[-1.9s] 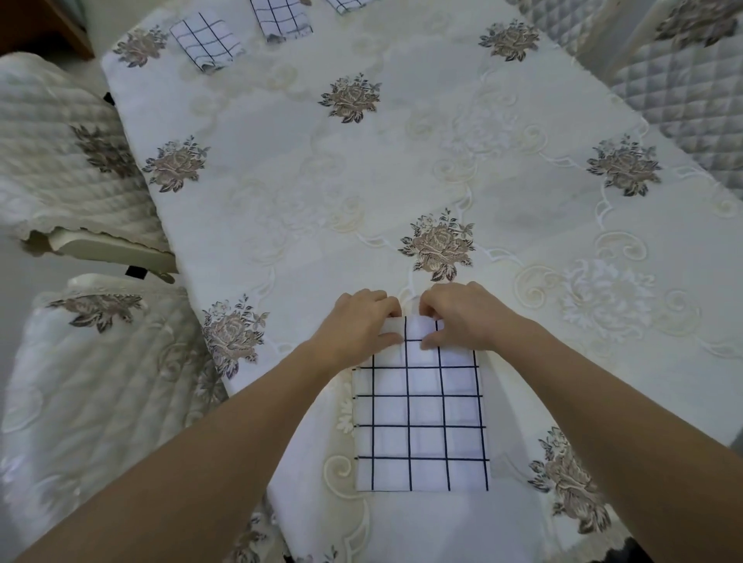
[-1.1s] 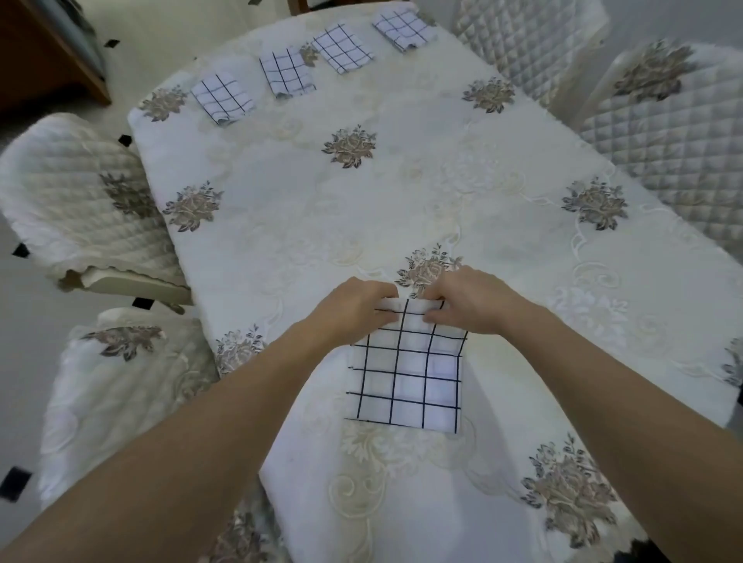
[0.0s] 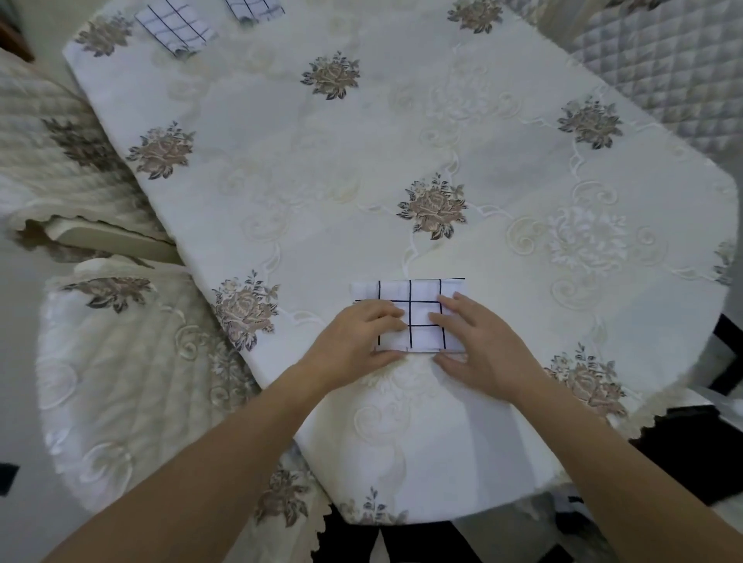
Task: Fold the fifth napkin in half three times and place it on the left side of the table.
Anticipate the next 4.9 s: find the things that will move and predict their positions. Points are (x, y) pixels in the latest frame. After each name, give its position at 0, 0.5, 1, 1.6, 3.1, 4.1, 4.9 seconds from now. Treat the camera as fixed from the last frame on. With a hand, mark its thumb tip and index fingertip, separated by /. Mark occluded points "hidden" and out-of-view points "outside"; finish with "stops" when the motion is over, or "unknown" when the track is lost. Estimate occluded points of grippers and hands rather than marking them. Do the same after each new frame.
white checked napkin: (410, 316) (414, 316) (411, 317) (411, 318) (412, 318) (409, 335) (414, 334)
left hand: (403, 356)/(400, 329) (411, 316)/(407, 277) (398, 325)/(382, 281) (401, 327)/(386, 281) (393, 363)/(392, 312) (379, 347)/(371, 357) (385, 336)/(375, 331)
right hand: (434, 360)/(434, 324) (413, 310)/(422, 273) (428, 319)/(445, 274) (426, 321)/(446, 278) (417, 282)/(415, 270) (431, 309)/(443, 314) (434, 323)/(438, 330)

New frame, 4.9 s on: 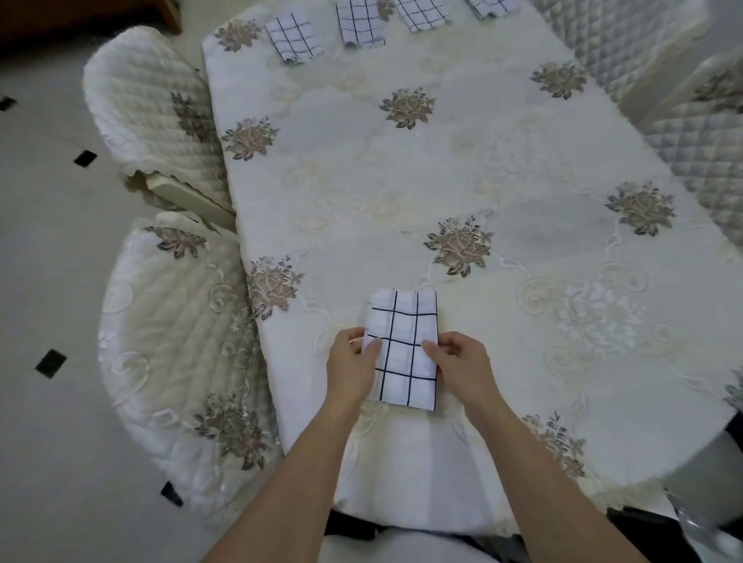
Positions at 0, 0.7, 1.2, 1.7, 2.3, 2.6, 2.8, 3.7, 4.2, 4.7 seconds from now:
white checked napkin: (402, 348) (396, 308) (347, 338) (206, 460) outside outside outside outside outside outside
left hand: (376, 342)/(369, 335) (357, 298)/(363, 310) (306, 324)/(307, 344) (153, 472)/(168, 477) outside outside outside outside outside outside
right hand: (422, 345)/(424, 352) (441, 291)/(432, 310) (391, 317)/(382, 338) (250, 414)/(253, 442) outside outside outside outside outside outside

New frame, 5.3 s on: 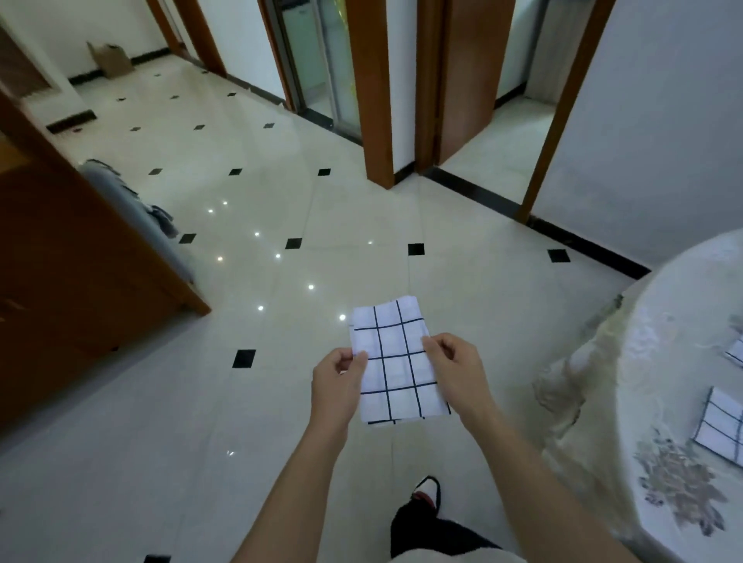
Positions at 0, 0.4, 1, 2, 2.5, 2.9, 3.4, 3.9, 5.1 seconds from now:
white checked napkin: (396, 360) (510, 275) outside outside outside outside outside outside outside
white checked napkin: (723, 427) (723, 427) (723, 427) (723, 427) (723, 427) (723, 427) outside outside outside
left hand: (361, 355)/(365, 362) (488, 255)/(490, 263) outside outside outside outside outside (701, 400)/outside (712, 395)/outside
right hand: (424, 340)/(423, 358) (549, 261)/(542, 281) outside outside outside outside outside (708, 434)/outside (723, 410)/(739, 439)

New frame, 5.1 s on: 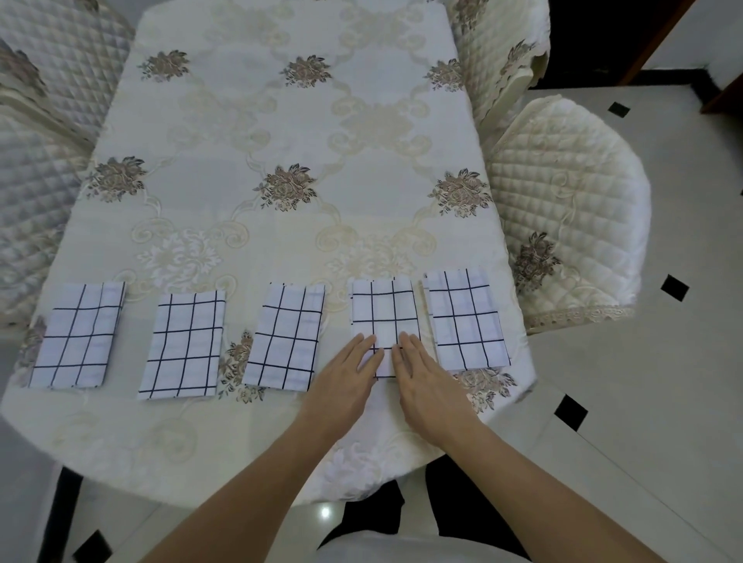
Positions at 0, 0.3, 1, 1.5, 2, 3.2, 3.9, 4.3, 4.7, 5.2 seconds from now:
white checked napkin: (286, 335) (286, 335) (286, 335) (288, 330) (292, 333) stops
white checked napkin: (183, 345) (183, 345) (183, 345) (183, 345) (183, 345) (183, 345) (189, 338) (199, 336) (205, 338) (188, 341)
left hand: (368, 383)/(374, 353) (364, 382)/(370, 353) (352, 401)/(365, 361) (325, 380)/(329, 349) (269, 394)/(274, 365) (246, 386)/(252, 364) (171, 391)/(181, 365) (182, 390)/(192, 370) (184, 393)/(185, 365) (76, 392)/(90, 357)
right hand: (411, 381)/(405, 353) (411, 373)/(402, 350) (411, 394)/(398, 359) (375, 382)/(365, 342) (300, 393)/(303, 367) (298, 389)/(282, 355) (219, 402)/(212, 370) (227, 411)/(219, 370) (226, 398)/(221, 365) (114, 396)/(99, 356)

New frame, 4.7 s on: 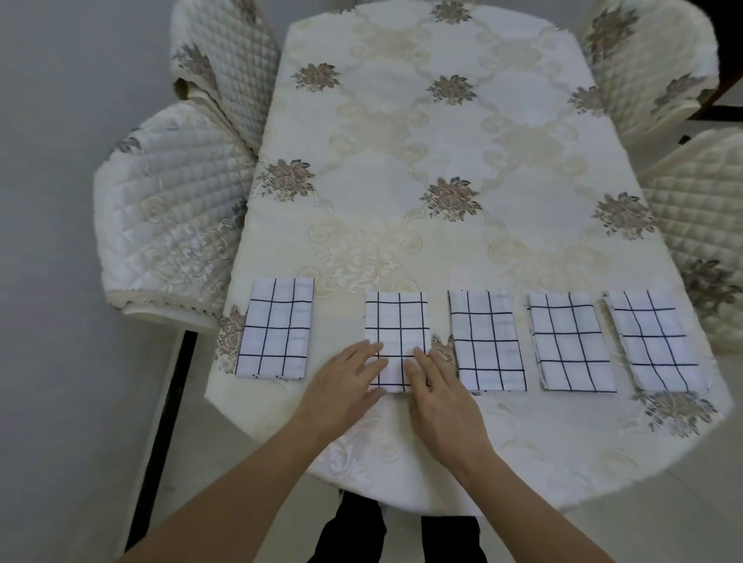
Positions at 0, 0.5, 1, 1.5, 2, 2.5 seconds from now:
white checked napkin: (275, 327) (278, 327) (301, 335) (300, 340) stops
left hand: (381, 392)/(381, 364) (283, 384)/(282, 350) (299, 391)/(304, 360) (288, 394)/(294, 374) (288, 396)/(293, 371) (291, 395)/(285, 357)
right hand: (424, 400)/(415, 366) (311, 390)/(299, 349) (321, 408)/(317, 366) (324, 406)/(316, 372) (319, 397)/(315, 366) (320, 394)/(320, 363)

